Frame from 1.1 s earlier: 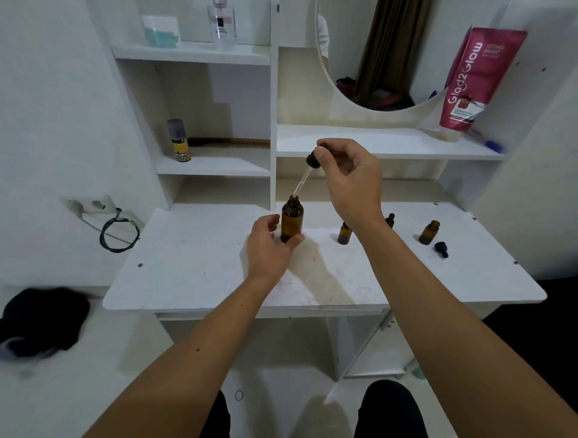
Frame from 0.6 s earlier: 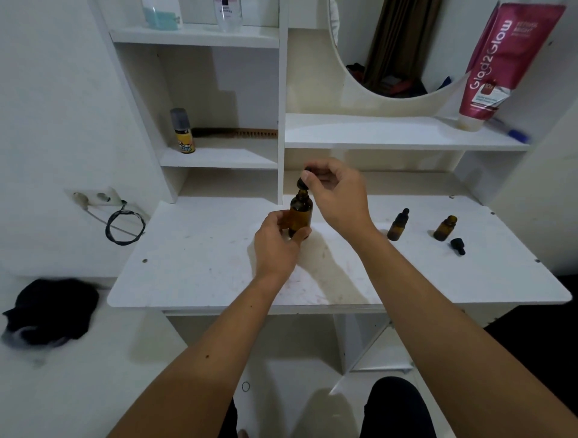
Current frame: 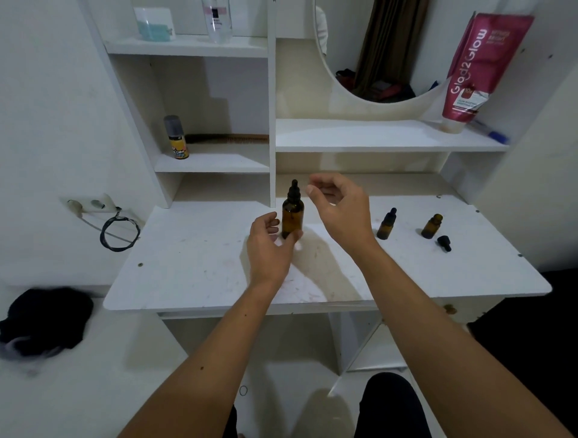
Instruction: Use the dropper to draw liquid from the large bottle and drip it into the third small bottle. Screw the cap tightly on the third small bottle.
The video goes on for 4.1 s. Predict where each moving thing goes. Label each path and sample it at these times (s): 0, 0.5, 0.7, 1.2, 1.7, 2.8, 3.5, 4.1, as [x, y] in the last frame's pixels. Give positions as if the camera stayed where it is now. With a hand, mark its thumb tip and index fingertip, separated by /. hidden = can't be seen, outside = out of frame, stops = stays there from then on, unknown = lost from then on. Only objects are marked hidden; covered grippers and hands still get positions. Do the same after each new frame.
small black dropper cap: [443, 243] [445, 242] [445, 241] [447, 241] [478, 227] [441, 213] stops
left hand: [299, 226]/[275, 213] [365, 246]/[343, 229] [399, 248]/[384, 230] [434, 237]/[420, 221] [439, 230]/[426, 212] [429, 229]/[429, 222] stops
right hand: [311, 189]/[313, 180] [408, 223]/[409, 214] [452, 237]/[454, 230] [441, 246]/[450, 245] [485, 232]/[484, 222] [443, 214]/[444, 203] [443, 219]/[443, 214] [445, 219]/[442, 208]

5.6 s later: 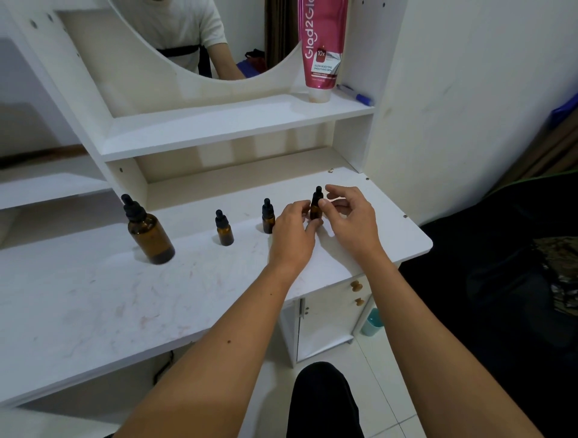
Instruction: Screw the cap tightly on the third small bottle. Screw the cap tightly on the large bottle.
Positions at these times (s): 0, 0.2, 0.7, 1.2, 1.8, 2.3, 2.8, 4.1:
left hand: [318, 217]/[311, 201] [306, 232]/[295, 215] [166, 262]/[151, 249] [164, 252]/[145, 232] stops
right hand: [323, 203]/[326, 189] [323, 210]/[329, 195] [200, 247]/[206, 227] [140, 214]/[139, 197] [133, 211]/[140, 203] [142, 205]/[139, 198] [132, 213]/[139, 201] [137, 210]/[144, 203]

